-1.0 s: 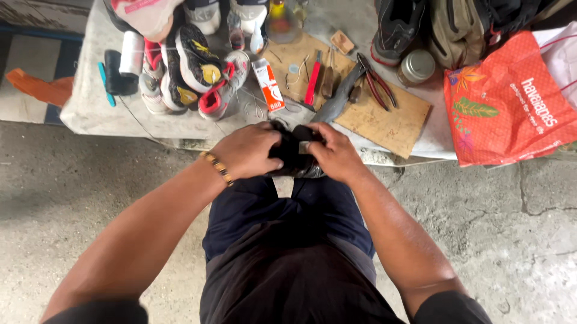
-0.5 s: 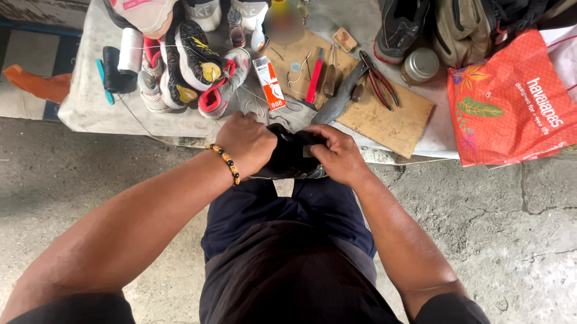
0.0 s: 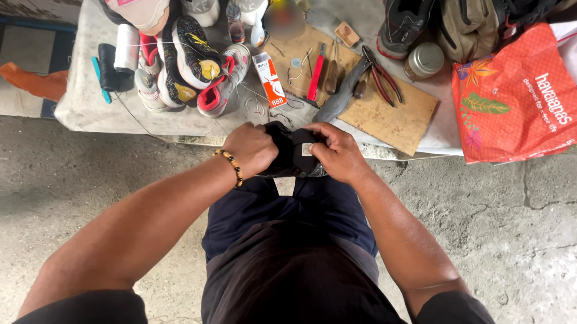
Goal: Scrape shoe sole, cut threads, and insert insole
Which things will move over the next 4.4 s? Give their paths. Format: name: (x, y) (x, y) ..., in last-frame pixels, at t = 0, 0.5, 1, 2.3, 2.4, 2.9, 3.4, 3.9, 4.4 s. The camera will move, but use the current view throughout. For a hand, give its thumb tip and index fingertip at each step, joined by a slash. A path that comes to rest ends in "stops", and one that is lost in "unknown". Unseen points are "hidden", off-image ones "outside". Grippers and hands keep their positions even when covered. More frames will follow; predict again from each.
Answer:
black trail shoe with red trim: (289, 151) (288, 151) (286, 151) (309, 108) (309, 111) (303, 66) outside outside outside
left hand: (268, 150)/(262, 158) (265, 164)/(257, 166) (250, 171)/(241, 180) (310, 137)/(305, 122) (309, 138)/(302, 126) (329, 86)/(308, 71) (353, 89)/(344, 38) (323, 135)/(320, 112) (308, 149)/(310, 125)
right hand: (312, 147)/(304, 126) (315, 145)/(309, 126) (316, 151)/(308, 132) (312, 159)/(316, 119) (314, 158)/(320, 118) (296, 171)/(340, 111) (350, 36)/(378, 17) (352, 7)/(379, 4) (350, 49)/(379, 38)

